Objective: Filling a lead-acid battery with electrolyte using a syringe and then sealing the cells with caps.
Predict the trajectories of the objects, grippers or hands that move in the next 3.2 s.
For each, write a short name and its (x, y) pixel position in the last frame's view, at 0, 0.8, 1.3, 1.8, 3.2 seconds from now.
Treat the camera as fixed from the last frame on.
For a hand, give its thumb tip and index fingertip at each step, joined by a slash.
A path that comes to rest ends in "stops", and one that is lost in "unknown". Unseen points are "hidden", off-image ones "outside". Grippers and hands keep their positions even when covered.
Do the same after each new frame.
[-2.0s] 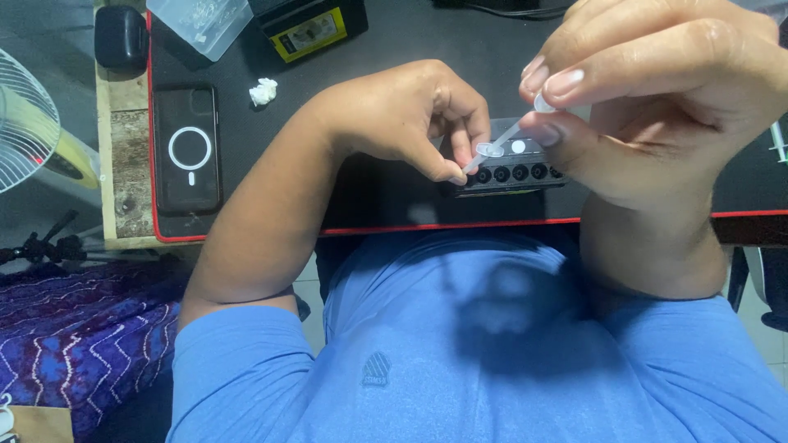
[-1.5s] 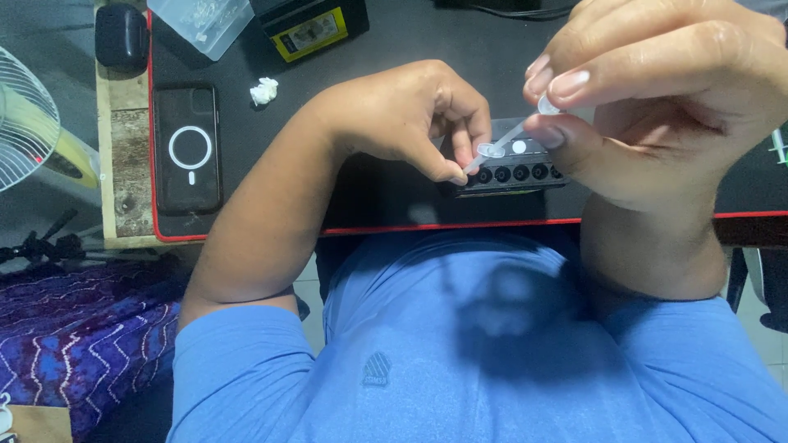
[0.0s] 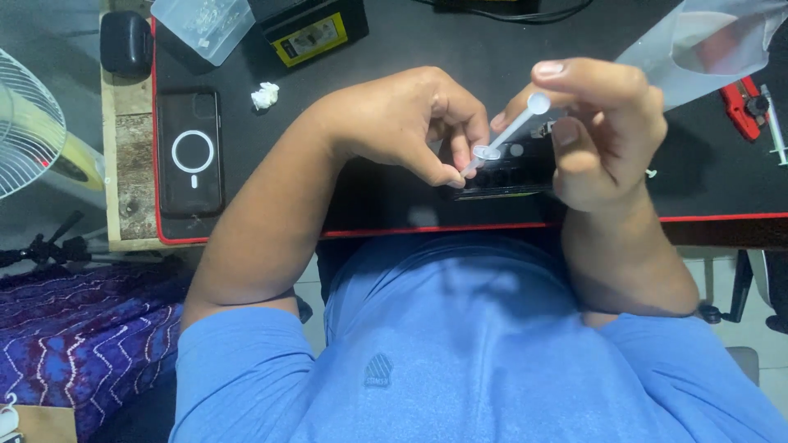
clear plastic syringe with white plunger: (491, 149) (489, 146) (489, 147) (488, 152) (751, 44)
left hand: (460, 188)/(473, 166) (458, 189)/(478, 164) (459, 188)/(469, 168) (453, 139)/(471, 125) (486, 68)/(452, 97)
right hand: (567, 126)/(546, 75) (521, 147)/(604, 57) (479, 165)/(570, 72) (477, 167)/(578, 84) outside/(777, 37)

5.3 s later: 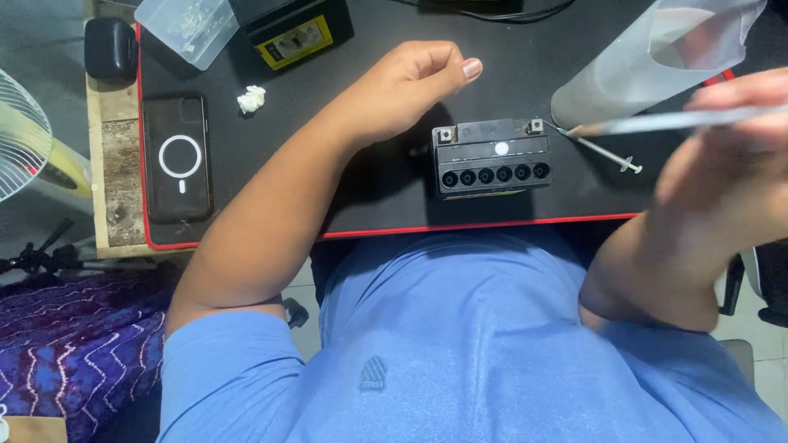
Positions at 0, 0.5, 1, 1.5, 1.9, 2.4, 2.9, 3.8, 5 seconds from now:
clear plastic syringe with white plunger: (677, 121) (492, 161) (467, 166) (461, 168) (465, 168) (468, 165) (486, 159) stops
left hand: (476, 66)/(443, 95) (480, 68)/(453, 94) (480, 75)/(453, 90) (450, 141)/(460, 127) (452, 189)/(475, 153) (463, 187)/(480, 161) (456, 187)/(468, 170) stops
right hand: (782, 139)/(730, 135) (500, 151)/(525, 144) (467, 156)/(479, 146) (460, 164)/(473, 149) (472, 153)/(479, 143) (472, 156)/(477, 149) (516, 134)/(554, 118) (508, 125)/(563, 106) (513, 130)/(558, 97)

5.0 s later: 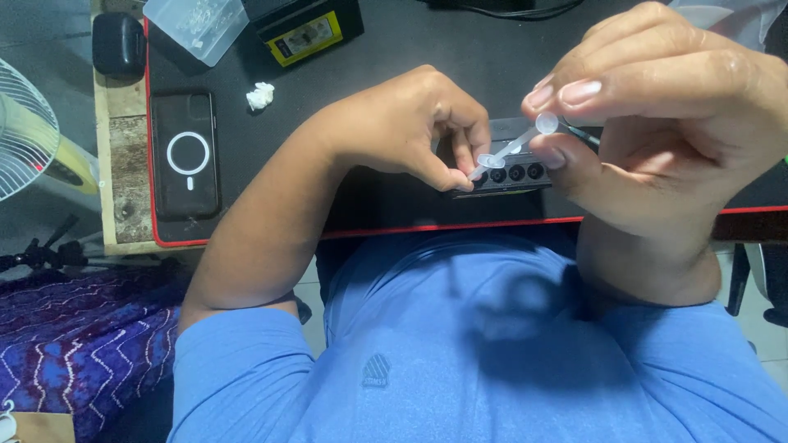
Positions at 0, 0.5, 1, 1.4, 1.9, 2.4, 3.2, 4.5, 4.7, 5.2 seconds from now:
clear plastic syringe with white plunger: (496, 158) (495, 153) (494, 151) (496, 151) (496, 151) (496, 150) (494, 150) (496, 148) (496, 149) (668, 96)
left hand: (461, 187)/(477, 171) (464, 192)/(479, 168) (465, 192)/(477, 167) (464, 191)/(476, 166) (464, 192)/(476, 167) (464, 192)/(476, 167) (464, 190)/(460, 171) (464, 166)/(488, 157) (457, 149)/(488, 150) (469, 71)/(481, 100)
right hand: (527, 132)/(575, 100) (579, 124)/(589, 67) (548, 98)/(536, 100) (538, 98)/(533, 107) (533, 100)/(521, 101) (530, 102)/(517, 102) (482, 174)/(537, 88) (480, 172)/(548, 71) (482, 167)/(548, 71) (681, 83)/(680, 77)

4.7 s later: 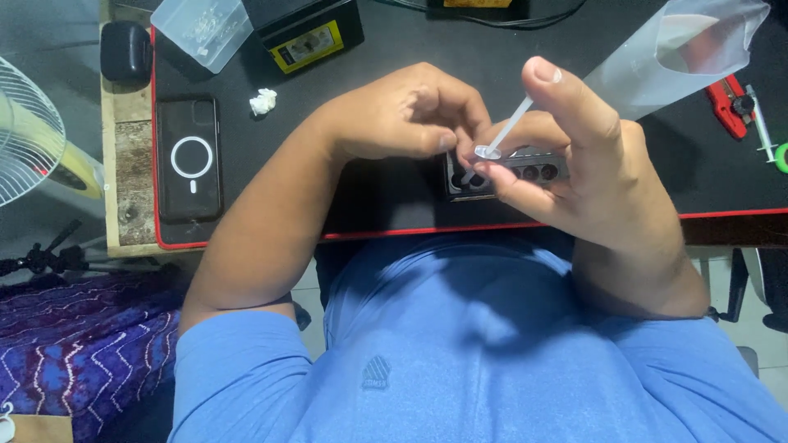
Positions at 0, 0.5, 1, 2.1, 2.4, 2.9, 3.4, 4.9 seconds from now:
clear plastic syringe with white plunger: (491, 149) (657, 99) (750, 38) (726, 52) (728, 50) (742, 39) (714, 96) (474, 170)
left hand: (453, 148)/(484, 151) (465, 75)/(477, 104) (471, 96)/(477, 109) (473, 100)/(479, 112) (475, 100)/(478, 111) (474, 101)/(477, 113) (477, 98)/(480, 111) (481, 102)/(489, 105)
right hand: (478, 167)/(539, 73) (669, 86)/(668, 81) outside (772, 39)/(749, 31) (772, 34)/(746, 30) outside/(769, 37) (783, 120)/(763, 115) (466, 170)/(473, 153)

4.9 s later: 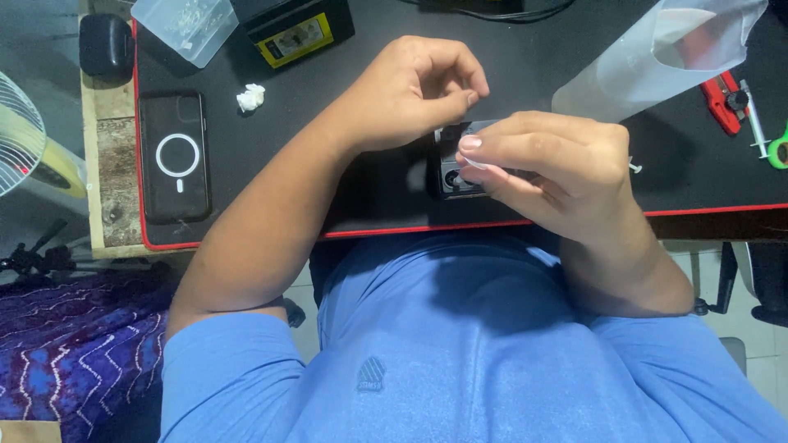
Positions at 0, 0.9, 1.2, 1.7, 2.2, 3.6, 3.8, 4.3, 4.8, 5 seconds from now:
clear plastic syringe with white plunger: (469, 167) (467, 171) (471, 171) (477, 164) (485, 159) stops
left hand: (475, 97)/(484, 100) (465, 193)/(475, 157) (465, 193)/(473, 158) (461, 193)/(480, 164) (459, 194)/(469, 168) stops
right hand: (461, 168)/(468, 151) (473, 170)/(467, 159) (474, 172)/(471, 158) (477, 163)/(494, 136) (504, 123)/(582, 87) (514, 141)/(564, 82) (511, 138)/(566, 79) stops

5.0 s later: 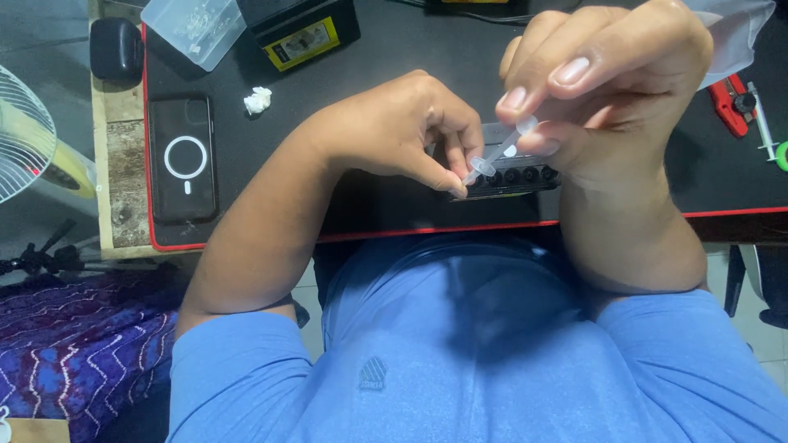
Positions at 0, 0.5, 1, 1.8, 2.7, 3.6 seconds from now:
clear plastic syringe with white plunger: (488, 162) (487, 161) (486, 163) (486, 160) (482, 164) (594, 129)
left hand: (461, 199)/(468, 174) (463, 199)/(468, 173) (460, 200)/(471, 175) (459, 198)/(465, 170) (439, 170)/(476, 162) (441, 91)/(468, 105)
right hand: (515, 139)/(563, 86) (589, 125)/(571, 57) (564, 114)/(553, 91) (501, 151)/(503, 111) (473, 177)/(490, 106) (559, 151)/(686, 57)

